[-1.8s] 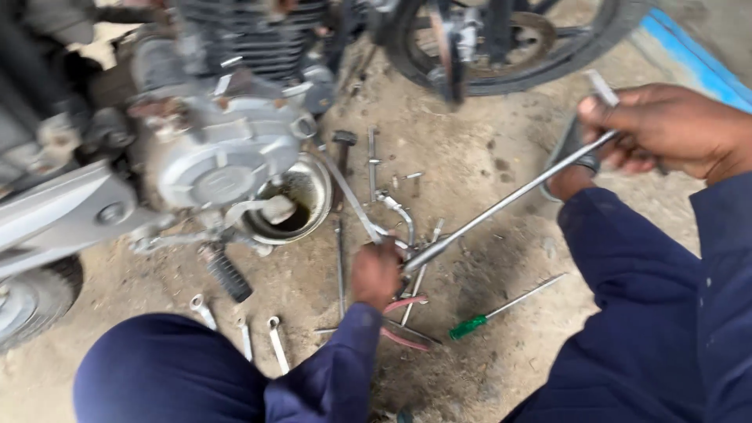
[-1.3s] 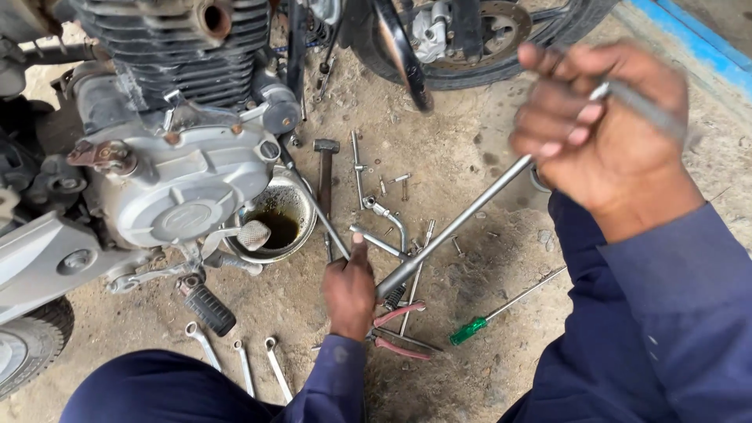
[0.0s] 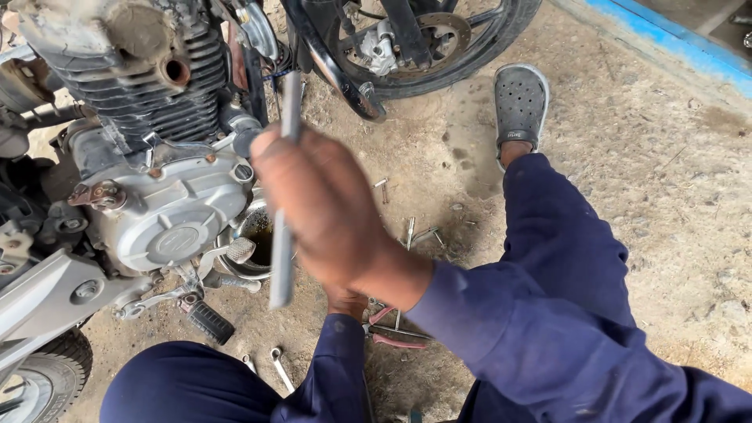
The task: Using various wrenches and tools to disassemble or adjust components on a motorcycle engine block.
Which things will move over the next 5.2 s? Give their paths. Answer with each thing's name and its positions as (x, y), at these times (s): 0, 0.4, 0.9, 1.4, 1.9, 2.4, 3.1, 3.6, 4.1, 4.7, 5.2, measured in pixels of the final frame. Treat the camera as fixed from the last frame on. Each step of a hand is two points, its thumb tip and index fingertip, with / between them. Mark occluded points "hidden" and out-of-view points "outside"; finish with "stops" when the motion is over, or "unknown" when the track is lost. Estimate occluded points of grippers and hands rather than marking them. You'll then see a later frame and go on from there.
T-handle socket wrench with slim dark socket: (321, 238) (323, 249) (292, 249) (312, 242) (300, 235) (301, 236) (300, 232) (295, 235) (290, 237) (304, 234) (304, 237)
T-handle socket wrench with thick steel socket: (286, 206) (310, 306) (185, 406) (448, 230) (463, 278) (448, 291) stops
left hand: (330, 224)/(347, 231) (316, 255)/(335, 275) (296, 252)/(323, 283) (343, 240)/(353, 275) (337, 236)/(339, 271) (340, 281)/(341, 293) (323, 251)/(343, 261) (315, 264)/(345, 268) (293, 259)/(326, 243) (372, 254)/(365, 276) (349, 301)/(348, 276)
right hand: (266, 177)/(266, 193) (270, 191)/(247, 222) (288, 223)/(255, 223) (359, 251)/(369, 243) (375, 267)/(393, 270) (355, 260)/(364, 281) (335, 235)/(343, 279) (287, 290)/(313, 315) (304, 267)/(308, 288) (353, 267)/(351, 287) (351, 289)/(349, 285)

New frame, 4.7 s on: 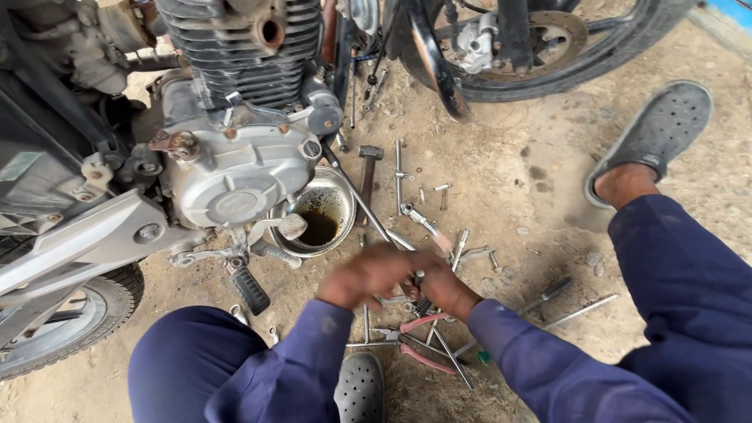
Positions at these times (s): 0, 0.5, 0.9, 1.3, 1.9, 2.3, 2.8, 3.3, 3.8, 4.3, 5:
T-handle socket wrench with slim dark socket: (369, 214) (370, 216) (372, 215) (374, 221) (367, 219) (362, 220) (365, 224) (361, 228) (365, 218) stops
left hand: (439, 249)/(422, 270) (405, 291)/(406, 265) (399, 302)/(412, 253) (404, 292)/(386, 267) (416, 307)/(404, 315) (394, 259)/(382, 284) (396, 265)/(387, 292) (388, 282)/(385, 290) (404, 256)/(391, 289) (405, 250)/(404, 287) (406, 239)/(403, 284)
right hand: (408, 258)/(401, 277) (403, 278)/(401, 275) (392, 263)/(409, 286) (401, 297)/(401, 278) (445, 247)/(427, 257) (474, 241)/(455, 261) (463, 236)/(450, 267) (451, 248)/(434, 260) (456, 232)/(445, 266) (422, 238)/(433, 265) (451, 226)/(449, 252)

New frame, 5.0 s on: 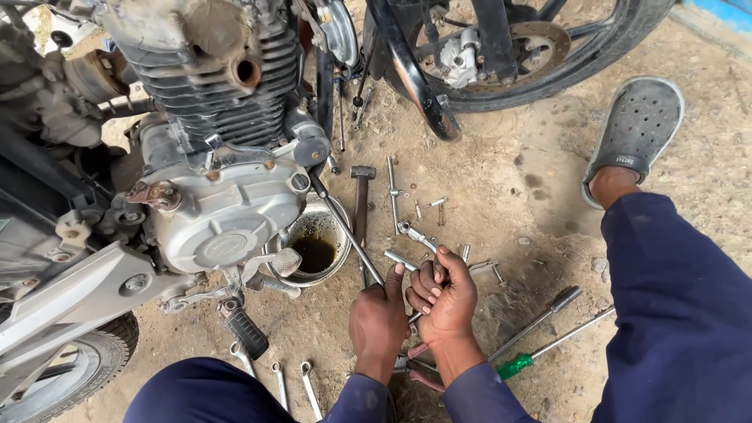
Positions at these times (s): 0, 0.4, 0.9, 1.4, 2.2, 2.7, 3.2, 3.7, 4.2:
left hand: (399, 266)/(400, 313) (401, 265)/(403, 311) (403, 272)/(395, 306) (403, 272)/(396, 308) (378, 260)/(400, 293) (398, 250)/(421, 279) (396, 240)/(393, 283) (418, 279)/(408, 308) (373, 274)/(404, 310)
right hand: (443, 250)/(444, 278) (454, 248)/(446, 276) (457, 248)/(446, 274) (457, 247)/(445, 272) (421, 244)/(426, 286) (310, 345)/(349, 359) (466, 240)/(434, 268) (470, 231)/(451, 287) (376, 281)/(377, 313)

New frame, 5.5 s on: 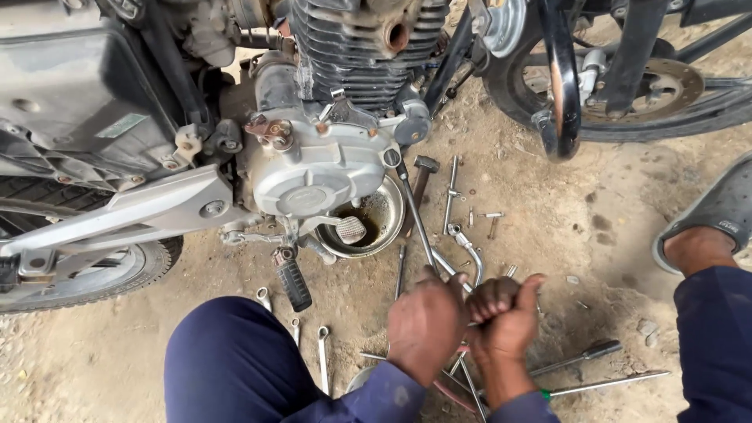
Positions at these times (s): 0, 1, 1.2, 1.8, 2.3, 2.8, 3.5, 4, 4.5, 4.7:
T-handle socket wrench with slim dark socket: (425, 244) (443, 245) (446, 246) (449, 235) (455, 240) (447, 243) (444, 242) (449, 242) (449, 259) (446, 257)
left hand: (461, 280)/(434, 294) (471, 284)/(481, 286) (449, 240)/(471, 277) (472, 275)/(475, 282) (482, 263)/(472, 257) (499, 278)/(453, 281) (469, 254)/(483, 289) (528, 268)/(448, 254) (473, 268)/(517, 298) (464, 263)/(509, 297)
right hand: (549, 279)/(508, 308) (477, 269)/(470, 278) (552, 261)/(510, 277) (461, 282)/(453, 313) (527, 273)/(497, 285) (559, 268)/(531, 298) (394, 336)/(416, 339) (536, 268)/(504, 281) (406, 309)/(414, 334) (362, 361)/(415, 365)

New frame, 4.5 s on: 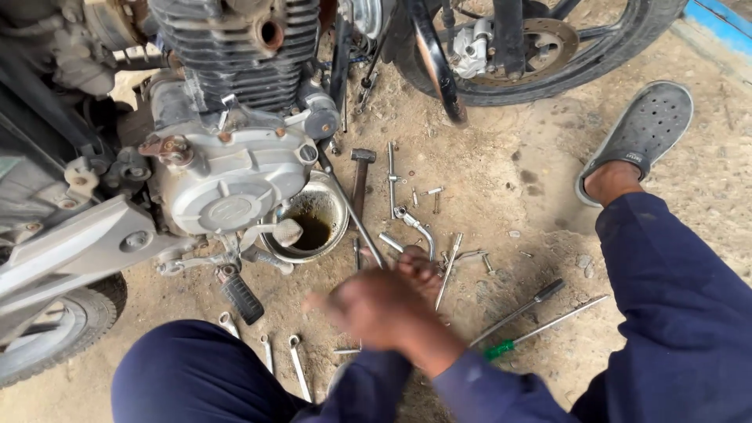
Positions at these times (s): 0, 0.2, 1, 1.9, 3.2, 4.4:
left hand: (395, 243)/(439, 261) (389, 240)/(428, 261) (418, 230)/(395, 232) (377, 244)/(422, 249) (373, 216)/(381, 243) (368, 209)/(381, 228)
right hand: (324, 294)/(345, 317) (301, 353)/(357, 346) (319, 325)/(345, 312) (344, 277)/(374, 292) (357, 331)/(373, 268) (408, 294)/(404, 243)

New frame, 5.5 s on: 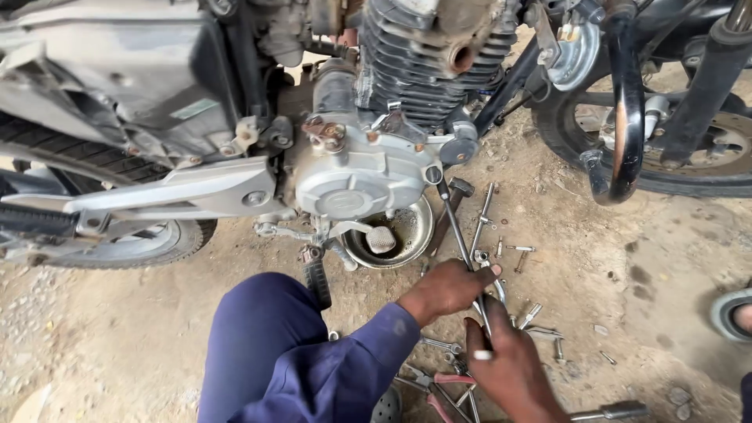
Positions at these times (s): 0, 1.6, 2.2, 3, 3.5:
T-handle socket wrench with slim dark socket: (466, 261) (469, 266) (472, 282) (469, 281) (460, 269)
left hand: (493, 269)/(476, 299) (493, 258)/(480, 289) (497, 271)/(482, 299) (484, 269)/(475, 295) (478, 262)/(471, 292)

